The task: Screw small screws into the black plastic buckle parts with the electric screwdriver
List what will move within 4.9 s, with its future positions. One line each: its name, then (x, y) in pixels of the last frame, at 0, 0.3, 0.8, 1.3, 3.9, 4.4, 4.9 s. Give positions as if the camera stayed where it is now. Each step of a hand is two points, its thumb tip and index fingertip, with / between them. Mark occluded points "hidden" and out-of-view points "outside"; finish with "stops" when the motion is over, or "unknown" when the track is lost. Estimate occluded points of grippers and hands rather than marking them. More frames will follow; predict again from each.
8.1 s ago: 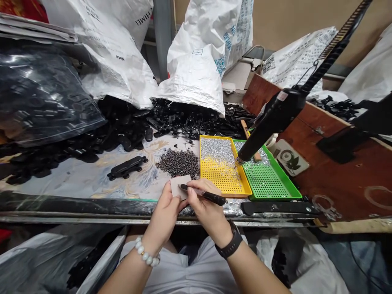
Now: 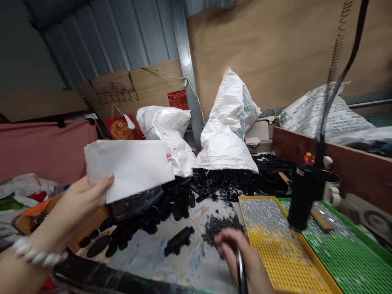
black pen: (241, 270) (268, 252) (305, 263) outside hidden outside outside
white paper notepad: (130, 169) (187, 263) (226, 282) (201, 270) hidden (236, 220) (228, 241)
pink binder clip: (169, 157) (237, 243) (268, 247) hidden hidden hidden hidden
left hand: (117, 174)/(119, 167) (168, 274)/(161, 240) outside/(205, 273) (196, 277)/(195, 257) unknown
right hand: (224, 237)/(220, 227) (244, 236)/(242, 244) (272, 237)/(273, 248) (244, 271)/(244, 237) unknown

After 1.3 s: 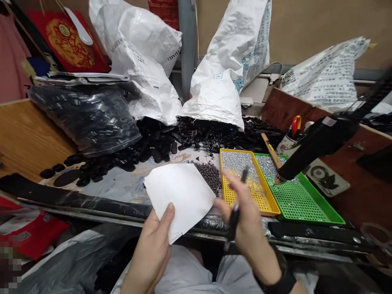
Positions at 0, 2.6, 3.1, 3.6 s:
black pen: (236, 211) hidden (279, 250) (237, 241)
white paper notepad: (179, 196) hidden (217, 163) (212, 174)

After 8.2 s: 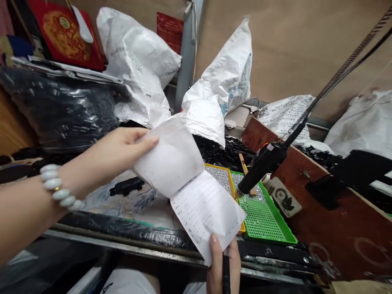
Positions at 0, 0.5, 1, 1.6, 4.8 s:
black pen: (226, 274) (231, 253) (242, 252) (240, 258) (229, 267)
white paper notepad: (187, 186) (180, 186) (190, 191) (195, 194) (196, 179)
right hand: (213, 240)/(223, 221) (218, 231)/(222, 214) (229, 225)/(231, 208) (223, 228)/(226, 209) (217, 238)/(213, 226)

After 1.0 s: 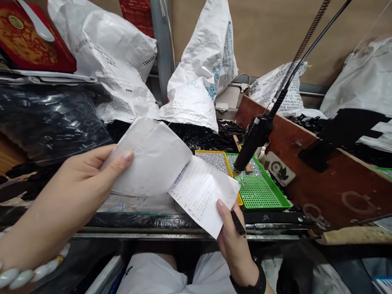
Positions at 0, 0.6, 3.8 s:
black pen: (236, 221) (234, 226) (226, 236)
white paper notepad: (179, 178) (185, 180) (185, 166)
left hand: (134, 158)/(134, 150) (156, 171)/(159, 162) (163, 122)/(160, 126)
right hand: (221, 201)/(225, 187) (216, 205)/(220, 188) (213, 215)/(210, 205)

